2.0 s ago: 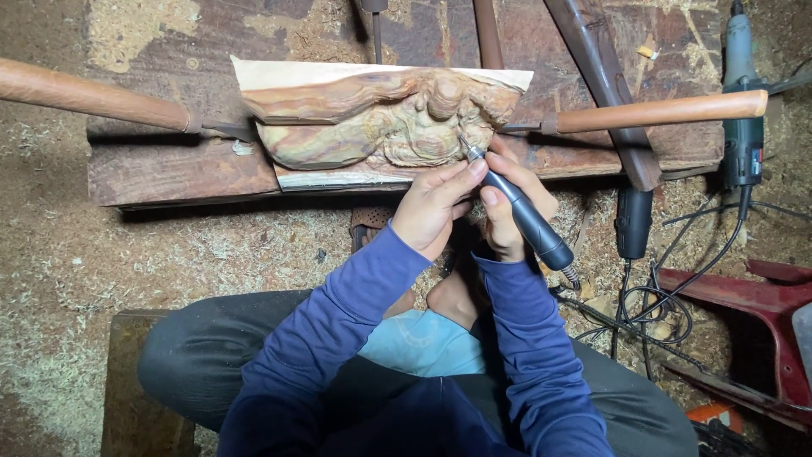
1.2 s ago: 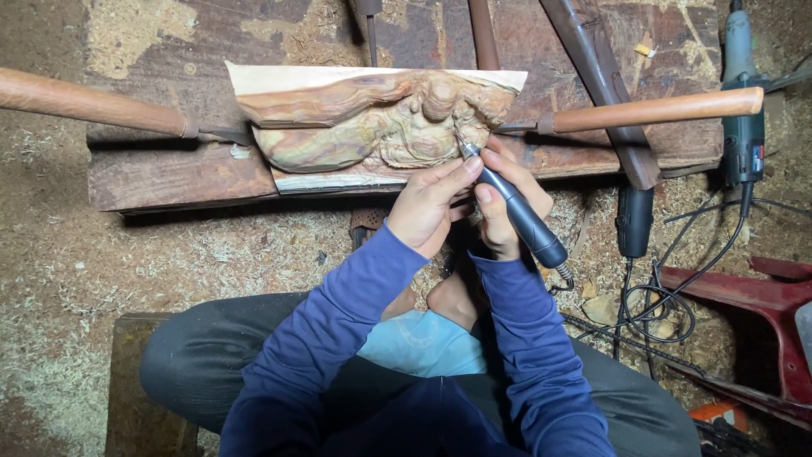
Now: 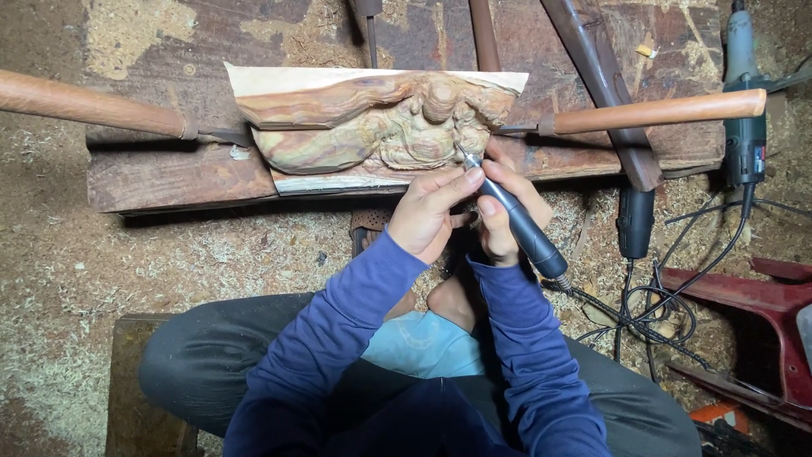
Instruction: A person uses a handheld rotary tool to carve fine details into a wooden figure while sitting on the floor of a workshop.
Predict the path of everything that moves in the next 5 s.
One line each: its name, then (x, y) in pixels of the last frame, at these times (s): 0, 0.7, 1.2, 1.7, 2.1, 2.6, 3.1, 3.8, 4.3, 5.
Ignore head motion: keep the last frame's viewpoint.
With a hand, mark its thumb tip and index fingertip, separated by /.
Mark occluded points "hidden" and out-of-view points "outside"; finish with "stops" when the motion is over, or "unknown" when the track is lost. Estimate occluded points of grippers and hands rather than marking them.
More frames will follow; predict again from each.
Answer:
left hand: (479, 175)/(486, 171) (480, 167)/(487, 159) (485, 176)/(492, 170) (490, 183)/(493, 175) (487, 185)/(491, 179) (484, 189)/(489, 184) (478, 190)/(484, 186) stops
right hand: (480, 203)/(488, 169) (475, 196)/(488, 159) (484, 205)/(492, 170) (493, 210)/(500, 179) (491, 215)/(498, 185) (483, 215)/(489, 183) (486, 219)/(488, 186) (483, 218)/(480, 186) stops

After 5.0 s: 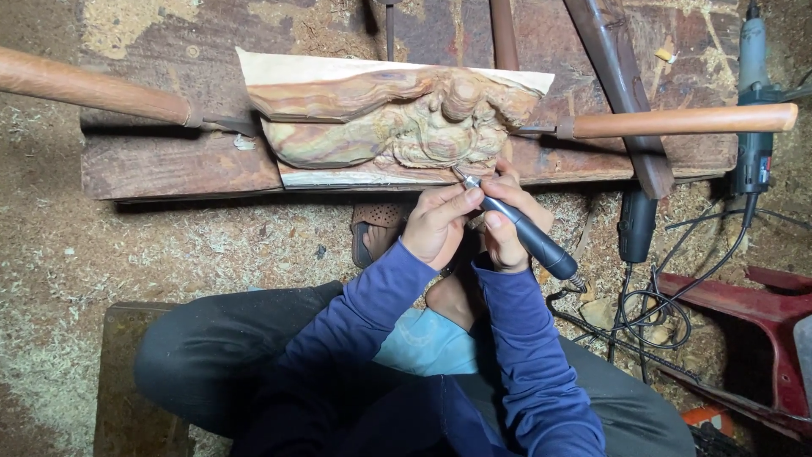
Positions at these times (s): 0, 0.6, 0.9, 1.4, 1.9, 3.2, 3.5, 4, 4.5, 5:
left hand: (483, 185)/(492, 188) (491, 184)/(499, 182) (489, 183)/(496, 180) (492, 184)/(497, 175) (490, 184)/(496, 177) (498, 181)/(498, 170) (496, 183)/(496, 172) (495, 186)/(496, 175) (492, 185)/(495, 176) (476, 193)/(487, 189)
right hand: (489, 215)/(485, 185) (493, 214)/(494, 183) (493, 214)/(494, 183) (496, 213)/(497, 183) (493, 212)/(493, 183) (497, 209)/(502, 177) (496, 210)/(500, 179) (495, 212)/(499, 182) (495, 211)/(499, 180) (486, 222)/(482, 190)

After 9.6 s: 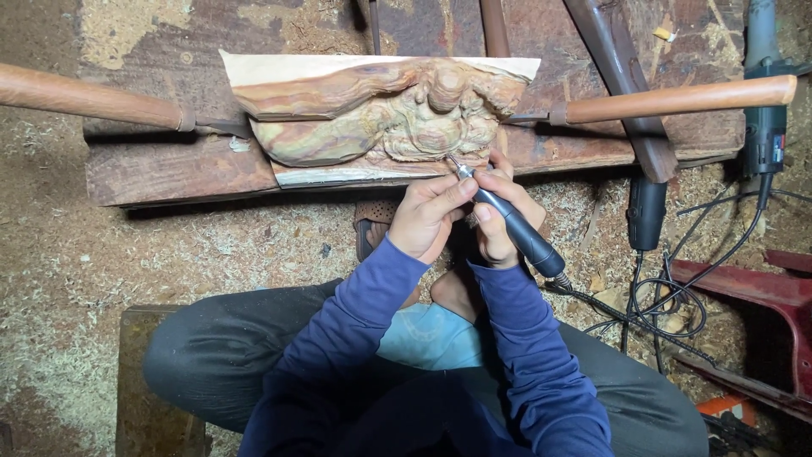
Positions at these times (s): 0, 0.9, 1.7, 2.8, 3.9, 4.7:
dark handheld rotary carving tool: (514, 223) (506, 233) (455, 247) (457, 248) (448, 249) (443, 240)
left hand: (473, 180)/(482, 175) (463, 191)/(476, 189) (443, 190)/(461, 195) (445, 194)/(464, 196) (432, 192)/(449, 208) (414, 182)/(448, 172)
right hand: (479, 207)/(478, 178) (467, 222)/(469, 187) (428, 224)/(449, 192) (434, 224)/(452, 192) (420, 227)/(435, 194) (430, 234)/(426, 186)

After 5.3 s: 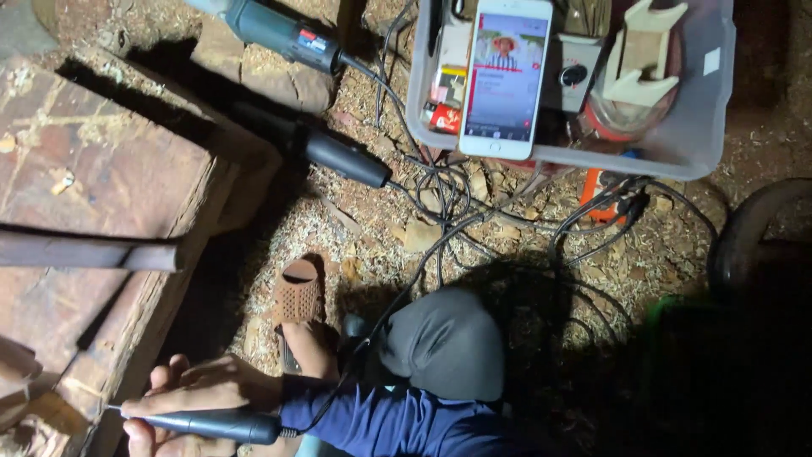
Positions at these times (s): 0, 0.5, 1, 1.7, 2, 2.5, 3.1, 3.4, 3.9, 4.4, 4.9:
dark handheld rotary carving tool: (206, 423) (194, 426) (199, 432) (253, 405) (256, 412) (220, 419) (213, 433) (201, 435) (208, 431) (231, 434) (222, 423)
right hand: (158, 422)/(145, 412) outside/(130, 415) (146, 441)/(128, 422) (256, 388)/(218, 382) (234, 437)/(212, 403) (194, 443)/(174, 411) outside/(169, 423) outside/(148, 445) (188, 453)/(149, 442) outside/(180, 434) (203, 448)/(182, 417)

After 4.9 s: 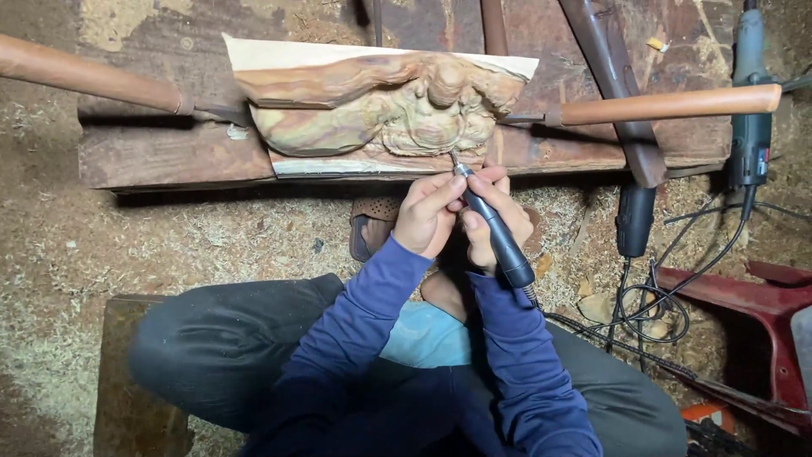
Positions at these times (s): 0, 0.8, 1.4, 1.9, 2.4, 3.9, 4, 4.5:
dark handheld rotary carving tool: (496, 227) (502, 231) (523, 238) (511, 221) (515, 222) (517, 224) (514, 224) (522, 226)
left hand: (465, 176)/(476, 182) (481, 178)/(492, 174) (500, 183)/(508, 182) (468, 175)/(477, 181) (475, 175)/(483, 181) (479, 176)/(487, 181) (475, 177)/(483, 181) (492, 177)/(500, 179)
right hand: (466, 218)/(471, 180) (479, 217)/(488, 183) (501, 225)/(502, 185) (485, 204)/(483, 172) (488, 206)/(487, 173) (491, 210)/(490, 175) (490, 211)/(490, 176) (494, 212)/(497, 174)

